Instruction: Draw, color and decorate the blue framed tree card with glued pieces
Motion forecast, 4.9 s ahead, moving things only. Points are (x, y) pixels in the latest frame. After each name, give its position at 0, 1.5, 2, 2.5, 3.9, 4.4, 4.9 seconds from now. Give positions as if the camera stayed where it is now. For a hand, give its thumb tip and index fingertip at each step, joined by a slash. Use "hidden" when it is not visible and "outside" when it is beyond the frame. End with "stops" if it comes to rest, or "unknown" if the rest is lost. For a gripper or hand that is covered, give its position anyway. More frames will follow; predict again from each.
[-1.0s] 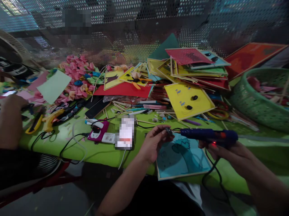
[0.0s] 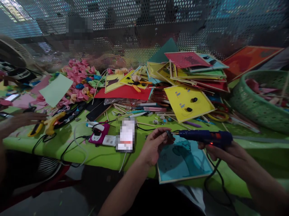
blue hot glue gun: (210, 138) (210, 141) (209, 142) (209, 142) (207, 141) (208, 140) (227, 141)
right hand: (204, 147)/(201, 148) (204, 149)/(203, 149) (203, 149)/(202, 150) (202, 151)/(203, 152) (201, 152)/(203, 154) (202, 150)/(202, 151) (218, 149)/(215, 150)

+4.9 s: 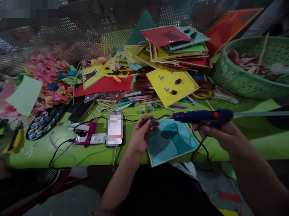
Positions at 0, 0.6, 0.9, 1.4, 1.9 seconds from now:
blue hot glue gun: (207, 118) (233, 120) (235, 124) (233, 129) (235, 132)
small dark pebble: (154, 122) (170, 130) (173, 129) (177, 129) (173, 130)
left hand: (153, 120)/(151, 117) (171, 128)/(166, 128) (174, 128)/(168, 129) (176, 128)/(172, 129) (173, 129)/(169, 127)
right hand: (198, 128)/(198, 128) (224, 127)/(217, 129) (228, 131)/(219, 131) (230, 137)/(220, 139) (235, 141)/(223, 145)

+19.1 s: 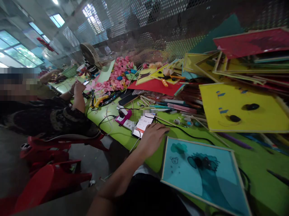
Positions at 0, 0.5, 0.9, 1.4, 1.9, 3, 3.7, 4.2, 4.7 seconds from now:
blue hot glue gun: hidden hidden hidden (271, 146) (243, 157) (242, 160) (240, 159) (237, 158) hidden
left hand: (163, 134)/(170, 130) (175, 129)/(177, 125) (181, 135)/(180, 126) (183, 133)/(180, 125) (184, 140)/(184, 132) (185, 141)/(182, 133) (187, 142)/(182, 133) stops

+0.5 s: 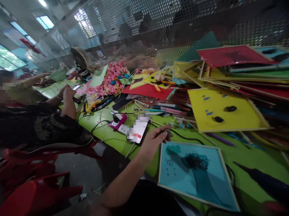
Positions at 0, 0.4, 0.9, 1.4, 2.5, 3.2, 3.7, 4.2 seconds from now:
blue hot glue gun: hidden hidden (249, 144) (229, 155) (228, 158) (227, 157) (224, 156) hidden
left hand: (169, 133)/(171, 128) (175, 138)/(174, 129) (177, 136)/(174, 128) (178, 142)/(177, 134) (179, 144)/(176, 136) (180, 144)/(176, 136) stops

